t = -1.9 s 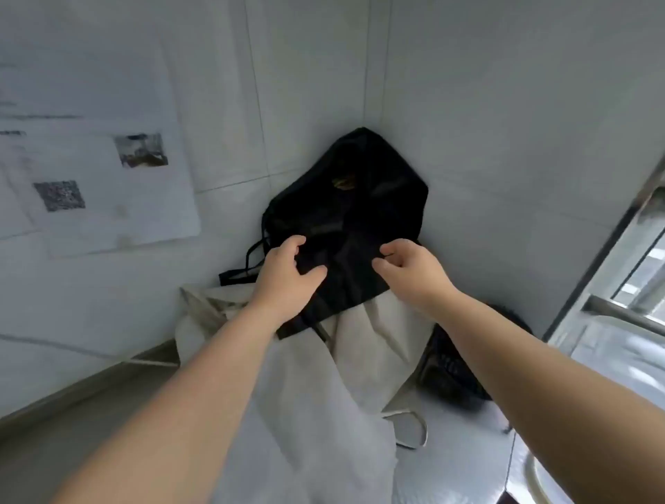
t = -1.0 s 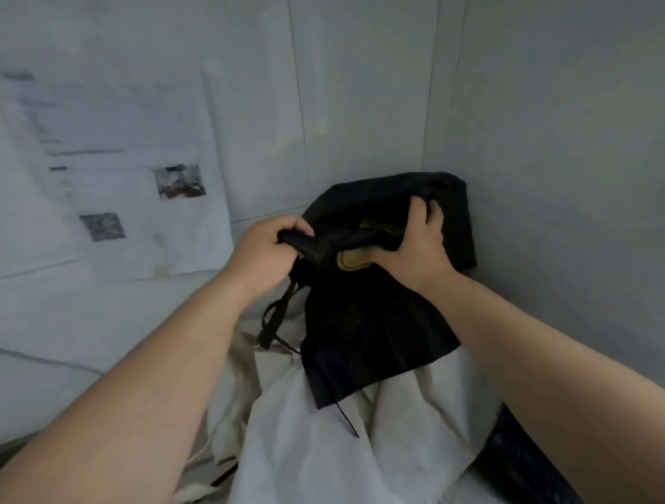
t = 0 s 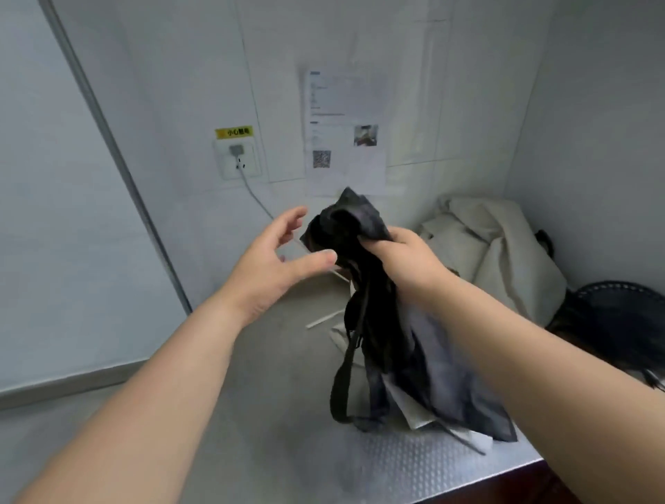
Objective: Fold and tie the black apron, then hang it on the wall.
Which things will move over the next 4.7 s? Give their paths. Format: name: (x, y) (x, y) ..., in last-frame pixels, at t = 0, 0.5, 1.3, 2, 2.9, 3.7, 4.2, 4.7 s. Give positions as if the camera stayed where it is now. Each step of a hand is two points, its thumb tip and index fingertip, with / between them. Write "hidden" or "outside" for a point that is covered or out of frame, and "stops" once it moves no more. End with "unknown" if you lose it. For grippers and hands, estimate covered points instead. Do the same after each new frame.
black apron: (395, 327) (391, 465) outside outside outside outside (276, 379) (278, 417)
left hand: (338, 253)/(319, 206) (328, 345)/(333, 322) outside outside outside (189, 367)/(176, 313) (213, 262)/(214, 247) (239, 375)/(225, 360)
right hand: (355, 239)/(350, 251) (371, 269)/(353, 291) (488, 476)/outside outside (537, 440)/(612, 496) (414, 320)/(388, 266) (312, 242)/(296, 245) (304, 342)/(317, 326)

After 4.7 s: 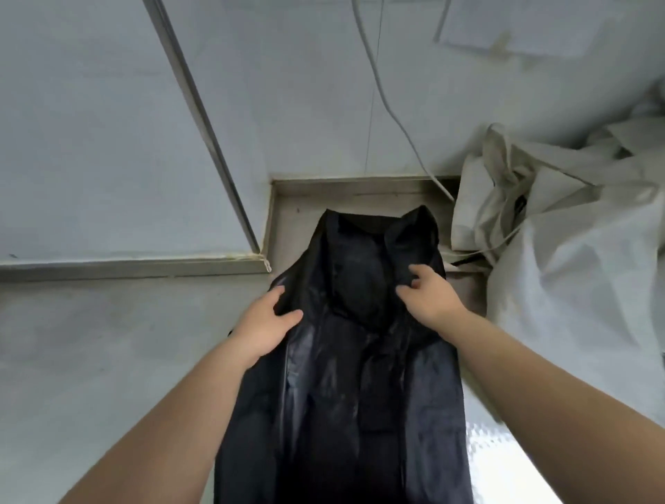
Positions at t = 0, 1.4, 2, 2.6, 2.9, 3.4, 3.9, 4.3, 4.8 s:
black apron: (351, 379) (352, 367) (356, 381) (347, 384) (344, 383) (328, 386) (319, 405) (345, 412) (370, 391)
left hand: (304, 314)/(283, 286) (323, 418)/(310, 379) (322, 494)/(309, 448) (119, 462)/(62, 478) (257, 470)/(239, 456) (183, 464)/(166, 459) (161, 468)/(166, 465) (281, 474)/(291, 423) (267, 473)/(290, 444)
right hand: (393, 289)/(408, 266) (387, 437)/(390, 383) (425, 465)/(431, 410) (316, 470)/(324, 427) (284, 500)/(300, 435) (263, 492)/(279, 426) outside/(263, 449) (310, 428)/(307, 425) (359, 461)/(372, 486)

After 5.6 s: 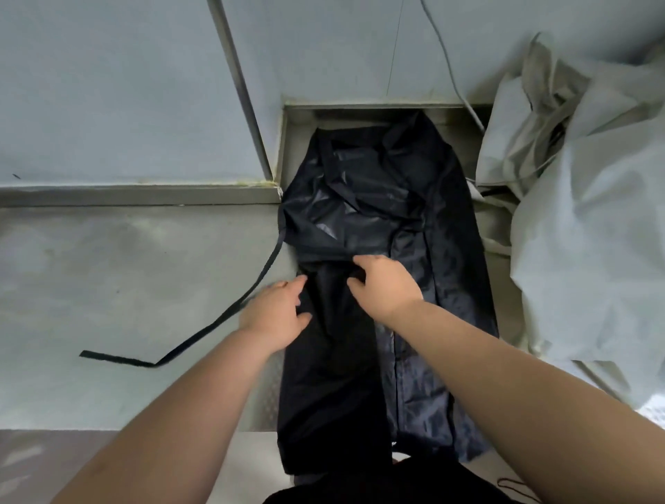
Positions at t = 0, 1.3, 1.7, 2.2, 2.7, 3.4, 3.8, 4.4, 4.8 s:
black apron: (379, 301) (387, 258) (388, 245) (391, 241) (390, 243) (385, 287) (361, 298) (372, 301) (368, 294)
left hand: (310, 311)/(307, 271) (338, 178)/(334, 155) (337, 164)/(327, 143) (335, 151)/(340, 153) (337, 163)/(342, 143) (349, 281)/(333, 240) (322, 317)/(311, 275) (370, 265)/(372, 261) (333, 262)/(334, 255)
right hand: (352, 275)/(352, 256) (401, 183)/(406, 193) (356, 179)/(371, 170) (371, 196)/(378, 198) (380, 186)/(379, 176) (388, 277)/(400, 241) (395, 288)/(413, 278) (378, 263)/(362, 276) (342, 247)/(352, 233)

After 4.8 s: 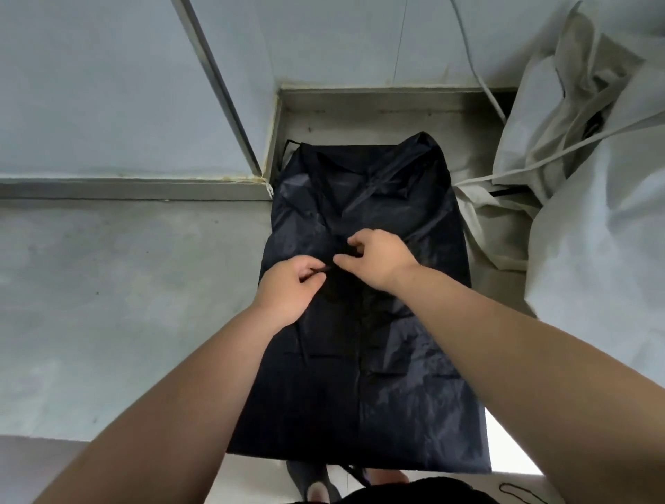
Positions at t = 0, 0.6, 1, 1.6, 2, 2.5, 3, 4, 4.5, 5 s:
black apron: (362, 307) (359, 306) (359, 304) (359, 299) (364, 295) (363, 291) (361, 268) (362, 287) (363, 285) (362, 279)
left hand: (324, 271)/(326, 262) (292, 237)/(296, 240) (299, 223)/(297, 222) (327, 247)/(327, 243) (319, 236)/(321, 227) (344, 288)/(340, 241) (322, 261)/(322, 239) (335, 327)/(327, 285) (354, 363)/(338, 358) (326, 272)/(322, 253)
right hand: (334, 254)/(348, 237) (471, 219)/(473, 224) (472, 264)/(478, 244) (378, 245)/(383, 237) (386, 234)/(398, 224) (374, 288)/(371, 241) (380, 251)/(390, 242) (381, 313)/(394, 281) (358, 340)/(393, 343) (375, 278)/(397, 260)

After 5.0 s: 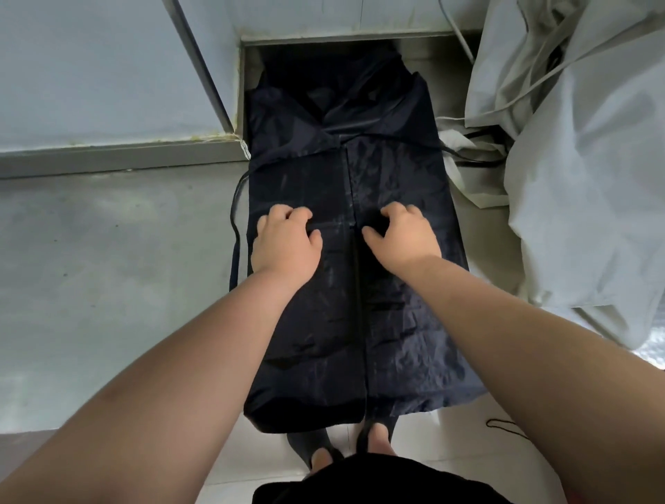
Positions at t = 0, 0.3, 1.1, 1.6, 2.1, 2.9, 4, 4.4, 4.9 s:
black apron: (350, 229) (353, 227) (359, 231) (359, 233) (359, 233) (355, 205) (358, 226) (348, 222) (347, 224)
left hand: (314, 224)/(307, 207) (282, 198)/(273, 176) (360, 212)/(338, 208) (345, 200)/(336, 209) (337, 220)/(341, 198) (322, 232)/(324, 213) (306, 405)/(290, 344) (263, 404)/(268, 379) (271, 417)/(270, 393)
right hand: (363, 225)/(382, 207) (388, 193)/(401, 173) (357, 203)/(376, 206) (362, 198)/(372, 205) (370, 212)/(365, 191) (371, 227)/(374, 208) (356, 369)/(369, 314) (272, 316)/(254, 295) (266, 316)/(259, 283)

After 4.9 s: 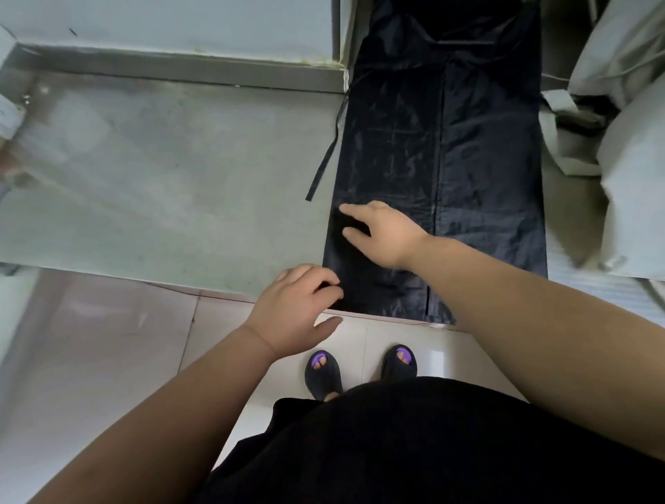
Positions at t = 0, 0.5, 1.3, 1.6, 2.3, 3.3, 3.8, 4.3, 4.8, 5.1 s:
black apron: (439, 156) (447, 163) (449, 147) (450, 145) (454, 124) (451, 116) (449, 135) (444, 142) (451, 141) (447, 149)
left hand: (334, 314)/(334, 297) (369, 330)/(383, 286) (367, 240)/(363, 234) (373, 261)/(396, 251) (365, 216)/(365, 221) (398, 240)/(395, 198) (361, 219)/(358, 226) (366, 250)/(375, 226) (359, 227)/(367, 224) (350, 219)/(346, 217)
right hand: (343, 229)/(339, 203) (438, 330)/(445, 258) (473, 254)/(482, 245) (463, 290)/(463, 269) (487, 232)/(487, 231) (485, 220)/(485, 228) (502, 242)/(489, 240) (468, 271)/(473, 231) (494, 260)/(496, 253) (511, 244)/(516, 236)

